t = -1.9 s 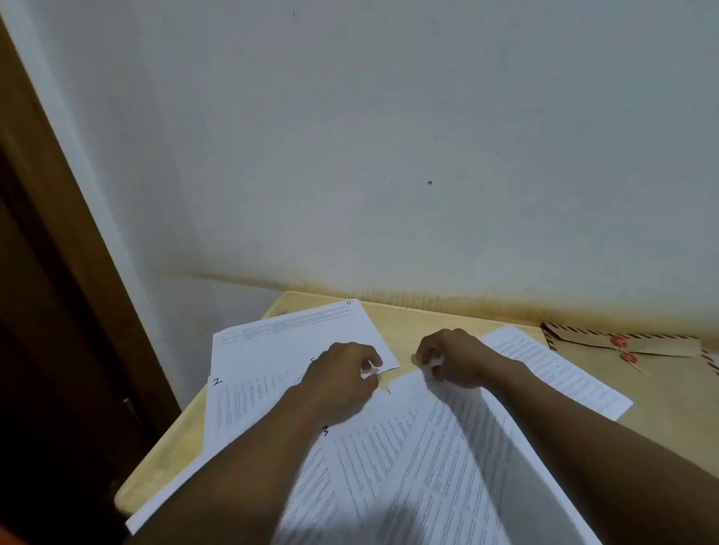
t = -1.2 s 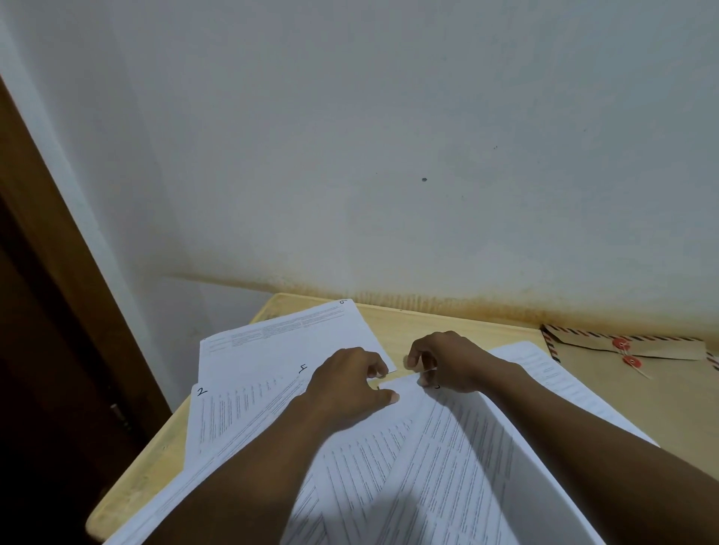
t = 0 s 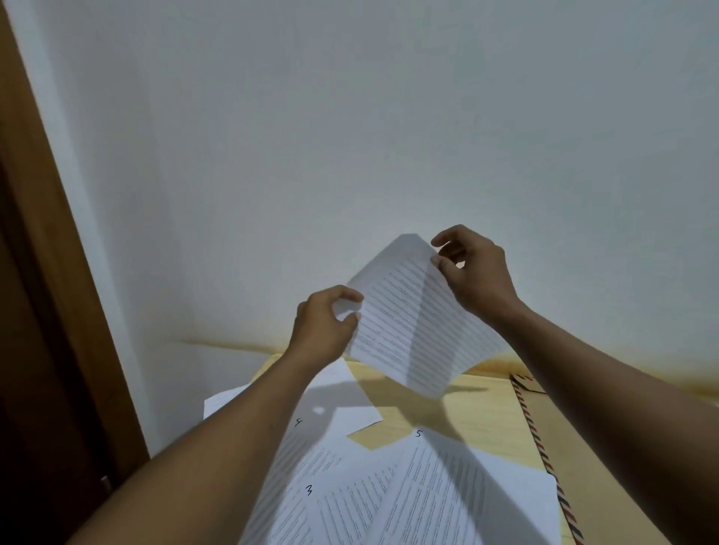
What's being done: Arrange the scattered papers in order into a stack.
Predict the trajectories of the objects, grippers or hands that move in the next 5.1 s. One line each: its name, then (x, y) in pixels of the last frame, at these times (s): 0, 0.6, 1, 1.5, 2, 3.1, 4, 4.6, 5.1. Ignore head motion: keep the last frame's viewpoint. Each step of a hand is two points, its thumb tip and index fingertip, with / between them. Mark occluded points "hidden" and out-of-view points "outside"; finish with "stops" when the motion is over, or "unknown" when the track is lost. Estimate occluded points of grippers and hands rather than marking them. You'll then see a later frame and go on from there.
printed paper sheet numbered 1: (418, 317) (343, 376) (250, 515) outside outside outside (220, 498) (268, 438) (298, 398)
printed paper sheet numbered 2: hidden hidden hidden (219, 465) (281, 463) (262, 477) (281, 386) (305, 271) (378, 301)
left hand: (356, 314)/(361, 302) (249, 295)/(247, 280) (196, 410)/(185, 388) (160, 495)/(160, 471) (190, 469)/(187, 444) (194, 474)/(190, 450) (223, 376)/(222, 350) (277, 316)/(279, 287) (297, 271)/(302, 240)
right hand: (436, 257)/(434, 245) (385, 275)/(391, 254) (326, 430)/(333, 402) (258, 442)/(249, 429) (252, 451)/(247, 418) (252, 443)/(242, 421) (284, 321)/(280, 320) (380, 229)/(374, 225) (389, 265)/(376, 269)

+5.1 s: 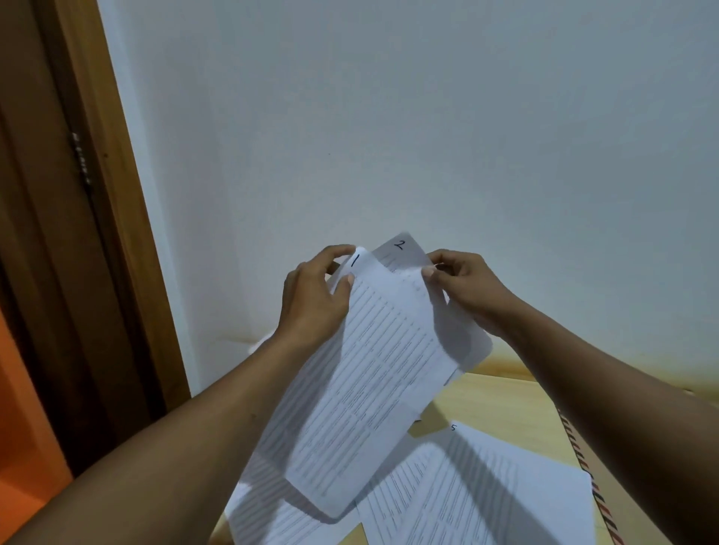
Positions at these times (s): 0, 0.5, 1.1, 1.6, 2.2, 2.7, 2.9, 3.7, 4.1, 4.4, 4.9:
printed paper sheet numbered 1: (351, 380) (363, 415) (317, 520) (321, 533) outside outside outside (314, 531) (328, 474) (335, 415) (363, 359)
printed paper sheet numbered 2: (421, 294) (422, 333) hidden hidden hidden hidden hidden hidden hidden hidden hidden
printed paper sheet numbered 3: (391, 494) (391, 494) (391, 494) (391, 494) outside outside outside (421, 494) (401, 383) (396, 300) (453, 327)
left hand: (349, 272)/(353, 247) (358, 301)/(357, 277) (307, 435)/(301, 423) (304, 449)/(302, 433) (296, 460)/(299, 447) (302, 466)/(306, 453) (305, 465)/(308, 452) (313, 443)/(316, 429) (322, 383)/(327, 369) (333, 316)/(337, 302) (368, 260)/(371, 242)
right hand: (428, 268)/(416, 272) (410, 299)/(406, 320) (355, 433)/(350, 426) (361, 441)/(348, 439) (385, 480)/(377, 456) (386, 491)/(376, 443) (385, 491)/(377, 440) (395, 409)/(394, 409) (403, 336)/(406, 336) (424, 267)/(424, 269) (434, 271)/(433, 290)

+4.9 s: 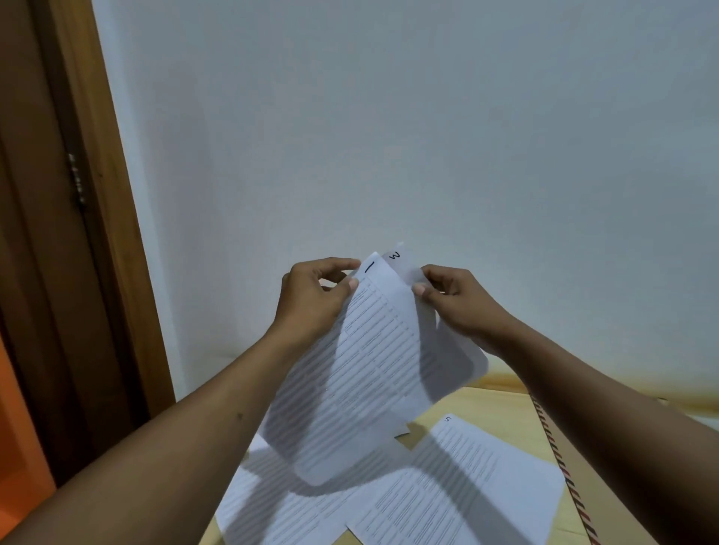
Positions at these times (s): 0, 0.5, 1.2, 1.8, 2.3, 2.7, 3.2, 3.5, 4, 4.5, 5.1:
printed paper sheet numbered 1: (351, 371) (369, 418) (366, 438) (371, 447) (362, 527) (376, 541) (310, 539) (312, 537) (311, 526) (319, 470) (322, 434)
printed paper sheet numbered 3: (433, 337) (452, 368) hidden hidden hidden hidden hidden hidden hidden hidden hidden
printed paper sheet numbered 4: (286, 500) (286, 500) (286, 500) (286, 500) (286, 500) (286, 500) (325, 420) (319, 417) (318, 407) (327, 373) (364, 368)
printed paper sheet numbered 5: (461, 494) (461, 494) (461, 494) (461, 494) (483, 514) (485, 506) (458, 487) stops
left hand: (355, 275)/(357, 258) (370, 298)/(373, 287) (362, 331)/(366, 322) (358, 349)/(358, 326) (360, 438)/(366, 421) (366, 454)/(372, 436) (299, 459)/(306, 441) (306, 451)/(313, 434) (306, 444)/(312, 426) (321, 382)/(330, 363) (324, 351)/(332, 332)
right hand: (417, 285)/(416, 303) (410, 313)/(409, 293) (405, 336)/(385, 324) (407, 340)/(395, 330) (463, 436)/(461, 426) (444, 438)/(441, 421) (373, 456)/(382, 417) (377, 453)/(382, 420) (381, 456)/(377, 416) (395, 406)/(388, 383) (405, 395)/(382, 395)

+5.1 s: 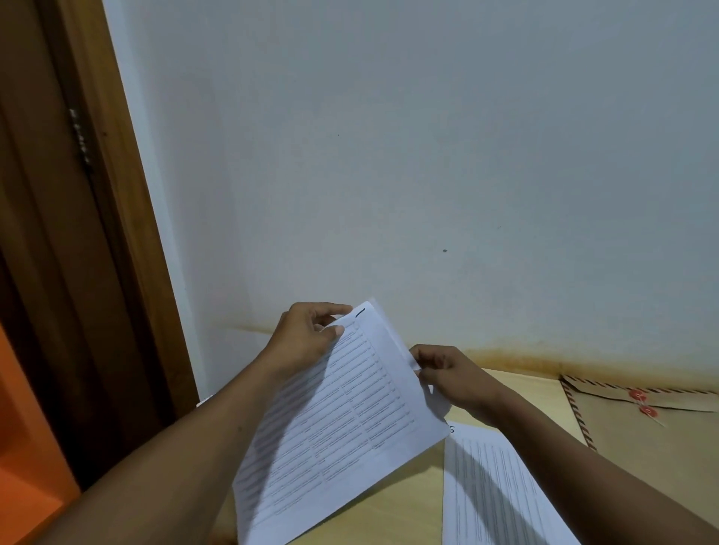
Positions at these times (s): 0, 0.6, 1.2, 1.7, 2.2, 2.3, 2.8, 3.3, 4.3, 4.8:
printed paper sheet numbered 1: (337, 416) (369, 421) (372, 434) (373, 466) (406, 514) (410, 518) (417, 531) (432, 523) (417, 495) (376, 501)
printed paper sheet numbered 5: (500, 500) (500, 500) (500, 500) (500, 500) (543, 530) (546, 533) (556, 538) (569, 533) (546, 494) hidden
left hand: (341, 328)/(350, 308) (368, 329)/(376, 310) (366, 338)/(368, 316) (361, 382)/(372, 359) (389, 437)/(401, 416) (394, 440)/(407, 418) (406, 443)/(420, 421) (421, 437)/(434, 415) (405, 397)/(413, 372) (372, 410)/(377, 386)
right hand: (427, 378)/(402, 378) (424, 366)/(429, 377) (430, 357)/(415, 333) (455, 388)/(441, 385) (477, 451)/(470, 410) (478, 451)/(472, 418) (477, 451)/(476, 423) (481, 427)/(474, 408) (462, 398)/(451, 384) (417, 410)/(409, 396)

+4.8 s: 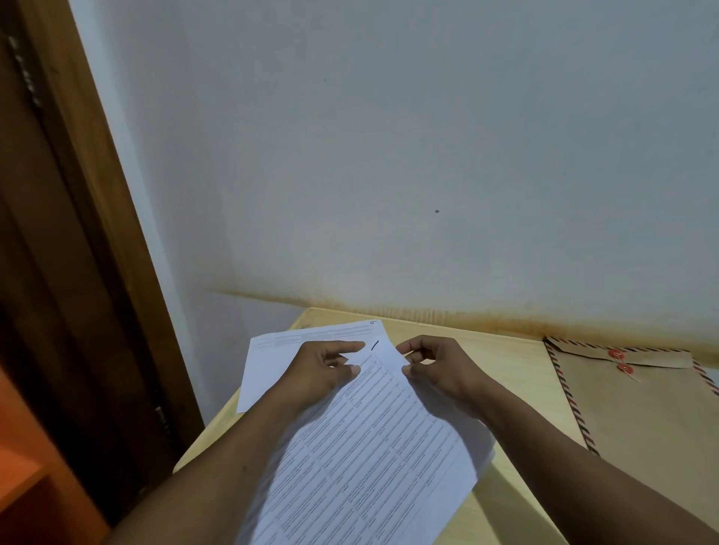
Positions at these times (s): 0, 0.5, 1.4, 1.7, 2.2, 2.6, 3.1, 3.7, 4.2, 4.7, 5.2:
printed paper sheet numbered 1: (365, 455) (321, 456) (355, 461) (369, 462) (404, 451) (413, 451) (419, 444) (419, 443) (420, 429) (441, 390) (470, 356)
printed paper sheet numbered 6: (294, 357) (329, 342) (426, 388) (444, 390) (484, 383) (490, 375) hidden hidden hidden hidden hidden
left hand: (361, 370)/(366, 347) (313, 380)/(319, 355) (349, 387)/(360, 367) (361, 389)/(370, 369) (391, 376)/(400, 356) (401, 374)/(410, 355) (407, 362)/(417, 343) (409, 358)/(417, 342) (413, 330)/(420, 315) (414, 288)/(419, 267) (404, 267)/(401, 246)
right hand: (406, 369)/(398, 356) (383, 373)/(384, 392) (430, 411)/(440, 378) (446, 421)/(447, 378) (481, 410)/(469, 378) (496, 415)/(470, 397) (478, 374)/(475, 397) (462, 369)/(444, 374) (466, 335)/(445, 315) (468, 268)/(448, 254) (459, 235)/(431, 221)

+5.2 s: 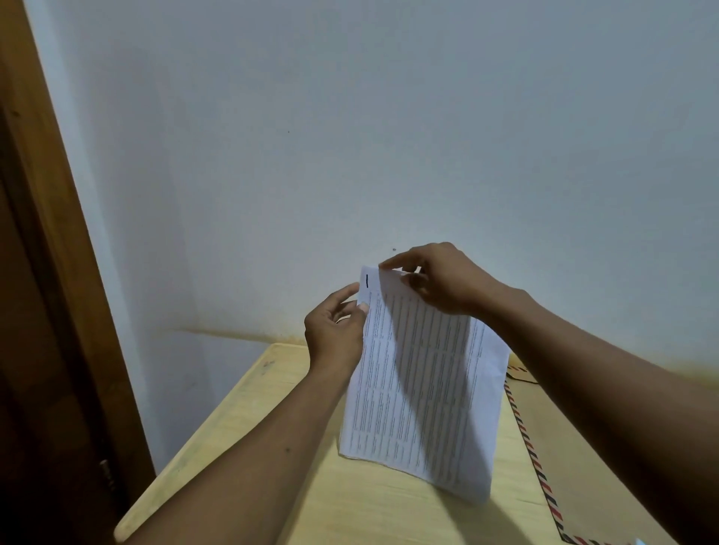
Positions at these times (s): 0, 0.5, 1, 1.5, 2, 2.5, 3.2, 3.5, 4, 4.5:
printed paper sheet numbered 1: (421, 388) (420, 388) (416, 383) (420, 384) (428, 390) (420, 388) (419, 379) (418, 379) (417, 382) (397, 376)
left hand: (360, 304)/(357, 284) (353, 308)/(345, 287) (347, 313)/(336, 290) (350, 308)/(342, 289) (351, 310)/(347, 290) (350, 307)/(345, 291) (346, 307)/(336, 287) (348, 310)/(338, 290) (348, 308)/(338, 289) (323, 298)/(317, 279)
right hand: (407, 274)/(383, 262) (390, 274)/(371, 266) (385, 276)/(364, 270) (391, 272)/(368, 268) (393, 272)/(372, 270) (387, 282)/(367, 270) (391, 273)/(358, 268) (380, 277)/(359, 267) (382, 277)/(362, 266) (451, 267)/(429, 259)

